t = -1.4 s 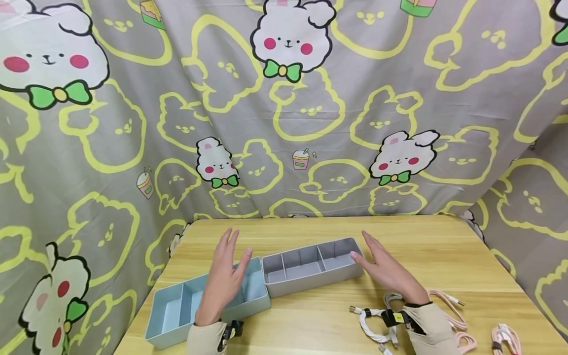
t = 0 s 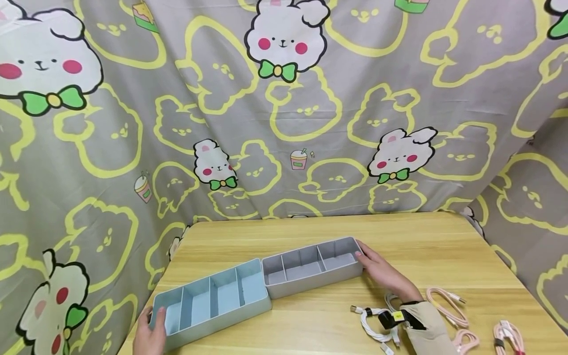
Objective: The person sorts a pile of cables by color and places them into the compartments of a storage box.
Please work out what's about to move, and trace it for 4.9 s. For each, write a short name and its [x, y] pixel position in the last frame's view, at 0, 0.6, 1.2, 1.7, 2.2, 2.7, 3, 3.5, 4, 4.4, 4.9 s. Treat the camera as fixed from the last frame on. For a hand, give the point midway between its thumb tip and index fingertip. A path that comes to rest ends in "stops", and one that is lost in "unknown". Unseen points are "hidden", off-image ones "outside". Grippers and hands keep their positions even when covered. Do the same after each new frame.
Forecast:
light blue divided storage box: [209, 304] [210, 303] [218, 299] [226, 292] [237, 284] [245, 279] [249, 276] [256, 268] [262, 264] [264, 263] [267, 262]
gray divided storage box: [312, 266] [313, 266] [319, 265] [327, 262] [335, 260] [342, 259] [346, 257] [354, 257] [359, 256] [361, 255] [365, 255]
left hand: [150, 310] [152, 310] [163, 303] [174, 294] [186, 285] [197, 276] [202, 271] [211, 262] [216, 258] [220, 256] [222, 256]

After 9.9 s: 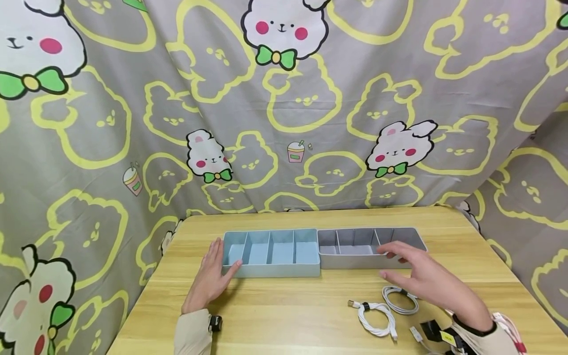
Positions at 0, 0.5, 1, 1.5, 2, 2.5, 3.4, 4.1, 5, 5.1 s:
coiled white cable with black strap: [376, 319] [376, 319] [376, 319] [376, 319] [376, 319] [375, 320] [375, 319] [373, 313] [377, 298] [377, 297]
right hand: [379, 265] [363, 284] [363, 300] [366, 310] [367, 319] [368, 324] [368, 323] [369, 317] [372, 302] [373, 301]

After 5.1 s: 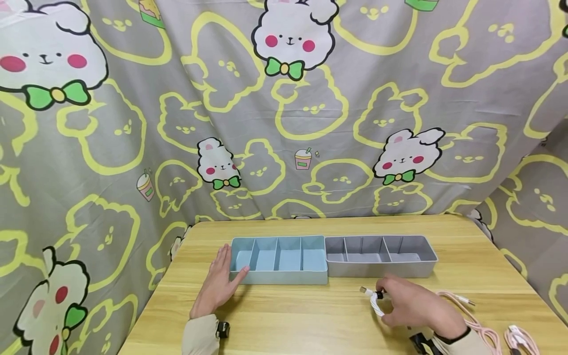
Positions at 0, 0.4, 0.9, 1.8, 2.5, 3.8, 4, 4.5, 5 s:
coiled white cable with black strap: [386, 305] [387, 301] [388, 298] [387, 289] [388, 284] [382, 269] [382, 267] [379, 264] [375, 258]
right hand: [381, 309] [382, 304] [383, 301] [380, 293] [382, 288] [377, 276] [377, 274] [374, 269] [370, 263]

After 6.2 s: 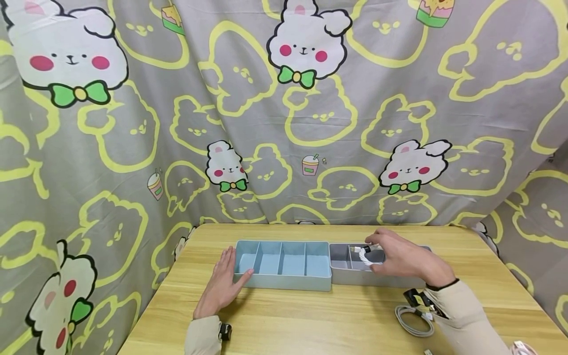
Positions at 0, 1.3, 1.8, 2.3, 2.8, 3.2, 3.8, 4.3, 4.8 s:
coiled white cable with black strap: [373, 256] [360, 254] [354, 255] [351, 254] [347, 256] [343, 259] stops
right hand: [369, 258] [357, 251] [352, 252] [349, 252] [346, 253] [342, 249] [344, 248] [348, 248] [353, 251]

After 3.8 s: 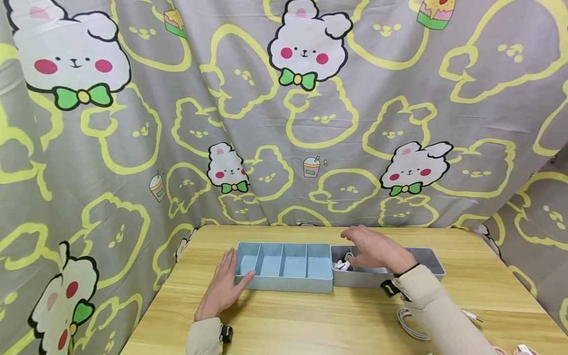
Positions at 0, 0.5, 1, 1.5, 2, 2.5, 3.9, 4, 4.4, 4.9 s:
right hand: [346, 250] [350, 250] [355, 252] [362, 254] [370, 254] [385, 257] [423, 273] [425, 274] [433, 279] [441, 287]

